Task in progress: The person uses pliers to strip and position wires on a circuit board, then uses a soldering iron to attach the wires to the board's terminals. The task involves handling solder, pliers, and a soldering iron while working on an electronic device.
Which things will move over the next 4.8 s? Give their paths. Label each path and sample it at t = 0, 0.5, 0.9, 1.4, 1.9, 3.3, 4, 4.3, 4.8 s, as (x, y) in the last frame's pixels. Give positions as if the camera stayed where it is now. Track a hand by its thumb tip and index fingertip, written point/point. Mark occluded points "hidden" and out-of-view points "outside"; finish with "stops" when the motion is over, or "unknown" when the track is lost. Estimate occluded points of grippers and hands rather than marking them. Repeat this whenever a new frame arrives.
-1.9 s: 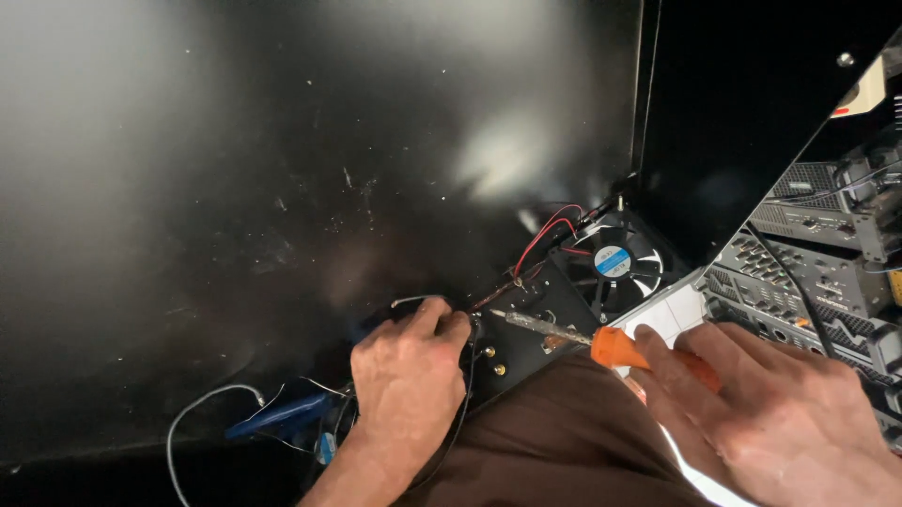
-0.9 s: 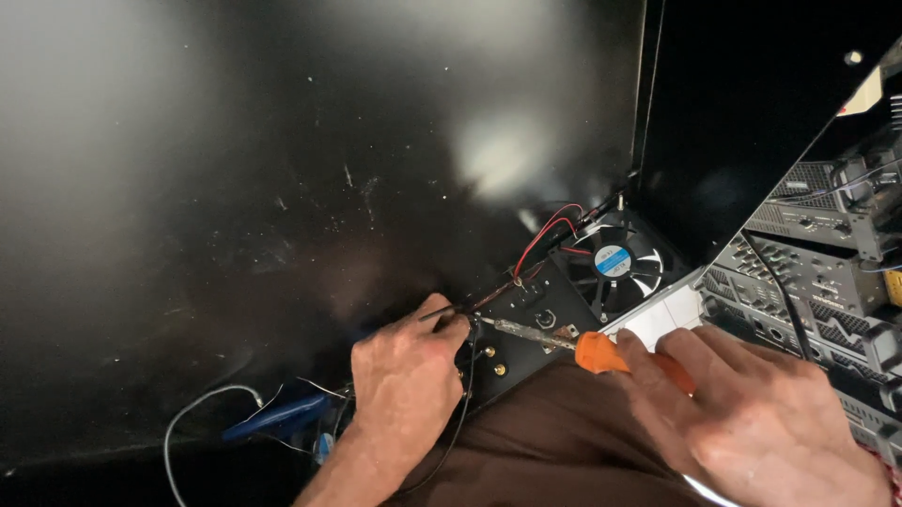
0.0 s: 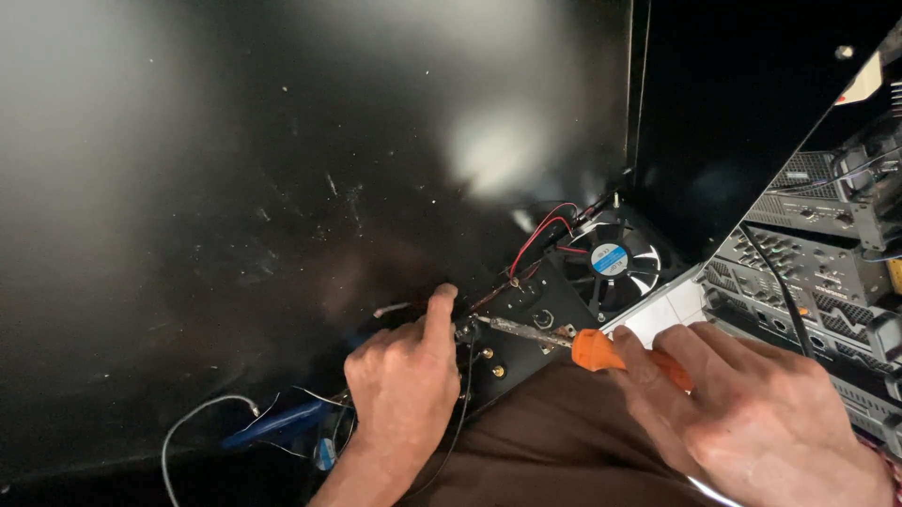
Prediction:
short black wire with stripped end: (409, 303) (393, 310) (387, 320) stops
left hand: (427, 326)/(446, 291) (442, 323)/(437, 304) (448, 322)/(433, 309) (438, 319)/(436, 315) (440, 315)/(437, 313) (424, 322)/(434, 313) (426, 327)/(433, 313) (436, 314)/(436, 312) (438, 310)/(436, 315)
right hand: (627, 371)/(620, 327) (642, 357)/(632, 327) (634, 364)/(632, 323) (637, 359)/(632, 326) (632, 367)/(623, 327) (619, 377)/(619, 338) (610, 391)/(615, 348) stops

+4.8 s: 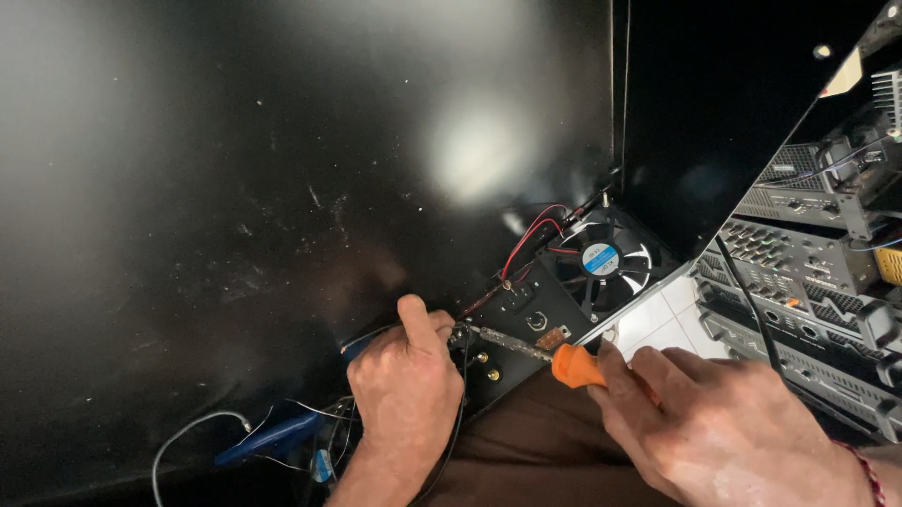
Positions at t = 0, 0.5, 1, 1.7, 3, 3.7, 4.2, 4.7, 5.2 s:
orange-handled soldering iron: (571, 365) (570, 367) (570, 367) (571, 365) (599, 345) (597, 345) (590, 342) (577, 341) (571, 347)
left hand: (428, 316)/(425, 322) (424, 317)/(424, 323) (464, 344)/(429, 322) (427, 327)/(424, 320) (429, 328)/(424, 321) (418, 371)/(431, 341) (423, 370)/(431, 336) (419, 365)/(439, 329) (418, 366)/(439, 326)
right hand: (597, 396)/(609, 351) (597, 398)/(606, 349) (599, 399)/(603, 348) (599, 398)/(603, 345) (630, 374)/(638, 330) (629, 373)/(634, 326) (617, 370)/(627, 323) (618, 358)/(614, 327) (610, 374)/(606, 328)

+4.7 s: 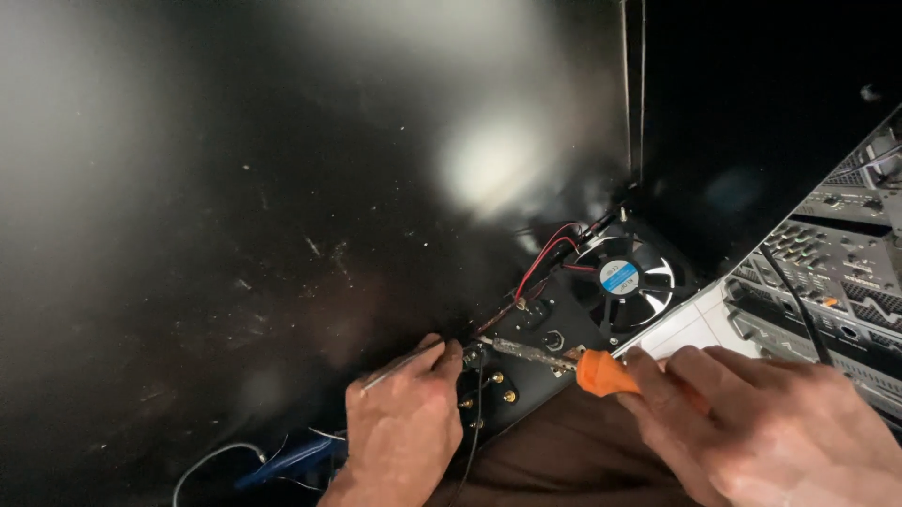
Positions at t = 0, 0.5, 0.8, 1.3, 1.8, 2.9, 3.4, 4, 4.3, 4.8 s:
orange-handled soldering iron: (598, 372) (591, 374) (591, 377) (591, 378) (594, 381) (595, 378) (594, 376) (596, 374) (612, 366) (628, 352)
right hand: (642, 390)/(637, 357) (634, 404)/(629, 356) (638, 406)/(630, 361) (624, 415)/(635, 369) (628, 415)/(636, 369) (630, 415)/(630, 357) (631, 411)/(634, 355) (630, 403)/(633, 353) (639, 399)/(655, 350) (665, 382)/(674, 335)

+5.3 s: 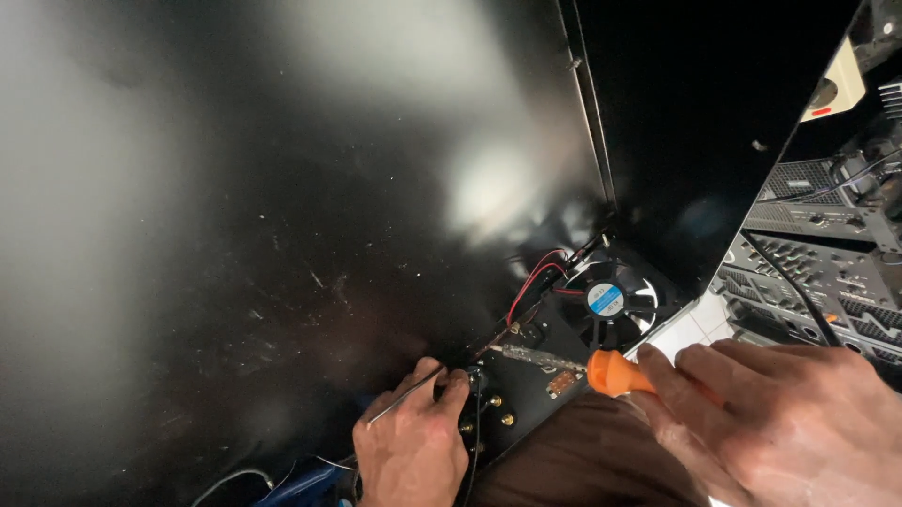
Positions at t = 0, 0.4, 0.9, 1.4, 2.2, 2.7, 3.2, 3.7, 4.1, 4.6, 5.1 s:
blue-handled cutting pliers: (299, 486) (299, 486) (299, 486) (299, 486) (299, 486) (299, 486) (299, 486) (299, 486) (299, 486) (299, 486) (332, 474)
short black wire with stripped end: (406, 392) (407, 393) (408, 394) (406, 393) (411, 390) (412, 390) (401, 366) stops
left hand: (439, 408)/(457, 380) (445, 413)/(456, 377) (433, 408)/(452, 382) (431, 410)/(455, 375) (431, 406)/(458, 375) (433, 401)/(460, 373) (407, 471)/(427, 410) (372, 488)/(364, 452) (374, 454)/(321, 448) outside outside/(296, 489)
right hand: (637, 398)/(648, 352) (637, 404)/(650, 354) (640, 406)/(649, 355) (636, 396)/(650, 350) (637, 401)/(645, 353) (634, 400)/(644, 356) (632, 405)/(635, 357) (639, 407)/(640, 364) (634, 416)/(637, 374) (642, 416)/(639, 368) (637, 414)/(631, 368)

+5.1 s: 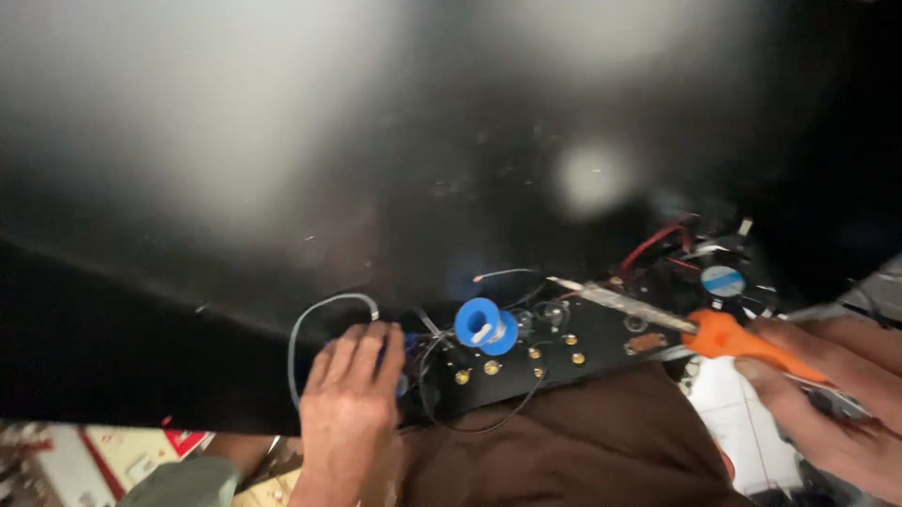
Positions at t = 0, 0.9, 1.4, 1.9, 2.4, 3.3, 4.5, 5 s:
orange-handled soldering iron: (712, 334) (725, 330) (746, 326) (769, 327) (768, 325) (761, 327) (743, 336) (761, 336)
blue-handled cutting pliers: (407, 342) (345, 405) (460, 390) (501, 331) (501, 328) (486, 317) (511, 313) (537, 317)
left hand: (386, 369)/(396, 330) (383, 389)/(380, 390) (561, 387)/(554, 372) (529, 353)/(486, 339) (522, 347)/(484, 340) (509, 350)/(490, 340) (507, 331)/(513, 331) (512, 299)/(527, 330)
right hand: (744, 371)/(758, 326) (758, 360)/(784, 320) (783, 354)/(811, 317) (813, 354)/(831, 325) (808, 350)/(834, 313) (797, 359)/(821, 319) (771, 362)/(799, 326) (789, 366)/(818, 331)

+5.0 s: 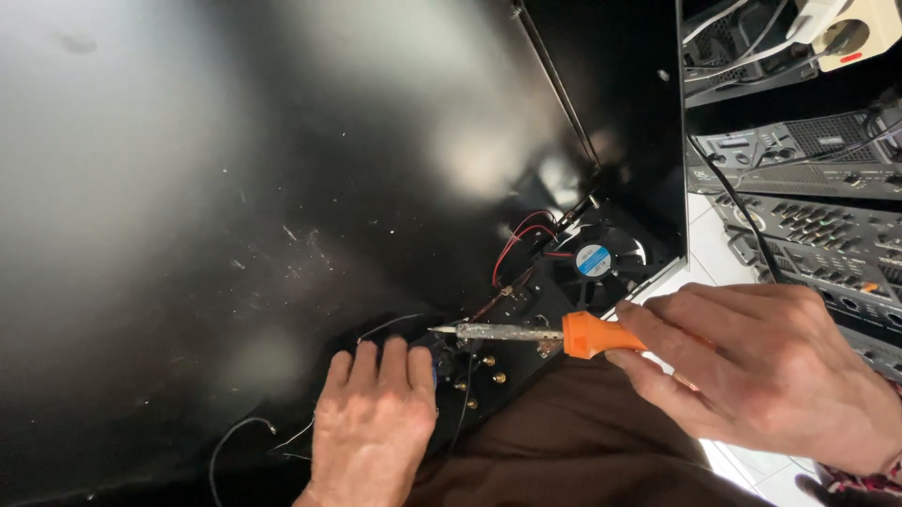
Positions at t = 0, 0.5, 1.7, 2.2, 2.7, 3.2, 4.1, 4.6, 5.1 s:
orange-handled soldering iron: (585, 335) (576, 334) (561, 369) (550, 371) (552, 382) (551, 397) (546, 400) stops
blue-handled cutting pliers: (434, 358) (434, 352) (365, 377) stops
left hand: (383, 363)/(408, 387) (402, 371)/(413, 332) (426, 388)/(421, 394) (439, 394)/(426, 401) (445, 397)/(434, 397) (438, 386)/(428, 395) (431, 384)/(423, 391) (428, 381)/(420, 389) (436, 390)/(426, 389)
right hand: (618, 355)/(625, 315) (606, 355)/(616, 319) (612, 391)/(584, 348) (596, 387)/(575, 352) (587, 396)/(590, 374) (580, 418)/(580, 380) (579, 430)/(572, 395) (583, 439)/(576, 401) (597, 431)/(576, 406)

